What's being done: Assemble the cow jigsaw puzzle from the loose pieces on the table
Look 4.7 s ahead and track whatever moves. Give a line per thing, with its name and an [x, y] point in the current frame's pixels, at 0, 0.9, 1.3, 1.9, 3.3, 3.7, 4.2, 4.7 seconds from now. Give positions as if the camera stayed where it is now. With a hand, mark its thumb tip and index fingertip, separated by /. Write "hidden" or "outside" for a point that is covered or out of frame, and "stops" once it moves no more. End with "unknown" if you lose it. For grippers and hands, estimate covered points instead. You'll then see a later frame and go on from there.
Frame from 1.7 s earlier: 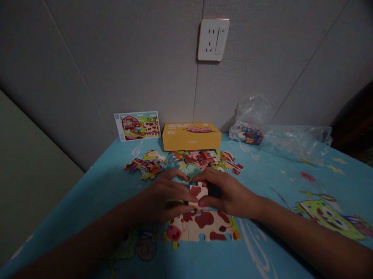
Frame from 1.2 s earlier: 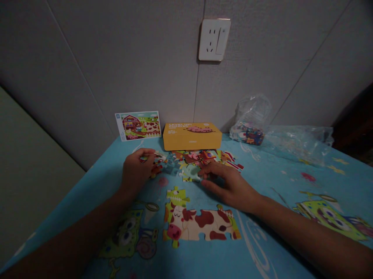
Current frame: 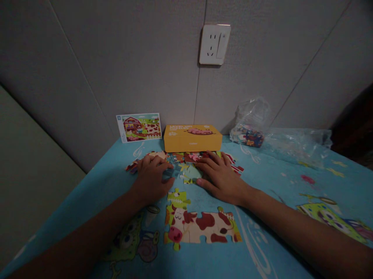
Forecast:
cream and brown cow-spot puzzle piece: [172, 170] [172, 170] [171, 172] hidden hidden hidden hidden [194, 183]
brown and green puzzle piece with white fence: hidden hidden hidden hidden hidden hidden [198, 152] [189, 171]
pale mint green puzzle piece: [191, 175] [193, 180] [200, 166] [205, 164] hidden hidden hidden hidden
left hand: [171, 178]/[172, 169] [178, 183]/[176, 168] [173, 176]/[173, 166] [158, 158]/[160, 159] [163, 168]/[165, 163] [163, 168]/[163, 163] [162, 167]/[163, 162] [182, 183]/[184, 170]
right hand: [196, 181]/[194, 166] [200, 188]/[193, 171] [208, 169]/[203, 165] [215, 160]/[212, 151] [179, 167]/[183, 159] [172, 161]/[179, 159] [201, 157]/[197, 155] [192, 174]/[193, 164]

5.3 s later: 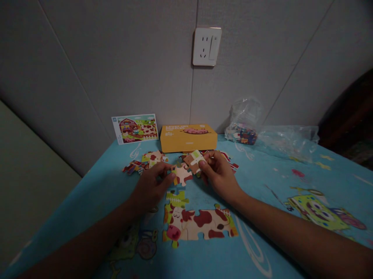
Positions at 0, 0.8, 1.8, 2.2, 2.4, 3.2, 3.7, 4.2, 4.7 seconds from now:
cream and brown cow-spot puzzle piece: [182, 175] hidden [191, 176] [190, 177] [190, 176] [188, 179] [189, 184] [191, 186] [205, 197]
brown and green puzzle piece with white fence: [194, 161] [187, 183] [160, 153] [171, 163] [168, 165] stops
left hand: [174, 174]/[174, 175] [178, 178]/[178, 174] [156, 159]/[152, 157] [158, 162]/[156, 157] [151, 158]/[149, 155] [175, 178]/[178, 163] [181, 191]/[185, 171] [183, 195]/[187, 173] [183, 255]/[193, 210]
right hand: [199, 161]/[204, 164] [187, 176]/[185, 175] [192, 175]/[189, 167] [193, 176]/[189, 168] [194, 176]/[190, 169] [192, 177]/[190, 169] [191, 175]/[189, 170] [193, 178]/[189, 172] [201, 187]/[198, 186]

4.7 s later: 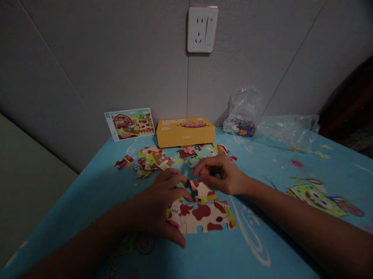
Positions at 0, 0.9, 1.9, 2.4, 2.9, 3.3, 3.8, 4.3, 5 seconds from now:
cream and brown cow-spot puzzle piece: [203, 191] [194, 197] [192, 187] [191, 194] [192, 196] [194, 200] [193, 200] [193, 195] [193, 236]
assembled cow puzzle section: [196, 216] [192, 208] stops
left hand: [182, 249]/[191, 205] [185, 211]/[184, 191] [183, 202]/[180, 195] [177, 228]/[191, 183] [184, 202]/[191, 183] [181, 194]/[188, 193] [181, 193]/[186, 192] [180, 192]/[185, 189] [178, 203]/[186, 209]
right hand: [199, 181]/[196, 180] [194, 191]/[188, 186] [195, 179]/[202, 184] [195, 187]/[201, 191] [192, 186]/[195, 189] [192, 189]/[195, 193] [194, 191]/[198, 193] [203, 192]/[208, 197] [198, 226]/[214, 218]

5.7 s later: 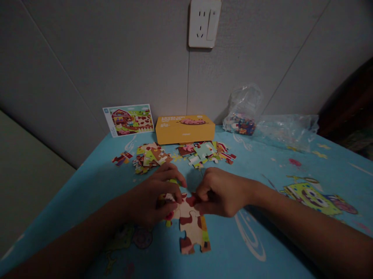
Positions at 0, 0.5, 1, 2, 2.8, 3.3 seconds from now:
cream and brown cow-spot puzzle piece: [194, 234] [196, 236] [193, 236] [196, 170] [213, 215] [219, 226]
left hand: [174, 203]/[182, 208] [175, 208]/[185, 208] [175, 208]/[180, 213] [181, 215]/[195, 206] stops
right hand: [203, 209]/[216, 205] [200, 224]/[203, 206] [203, 256]/[182, 230] [206, 169]/[198, 172] [212, 220]/[209, 199] [219, 235]/[220, 204]

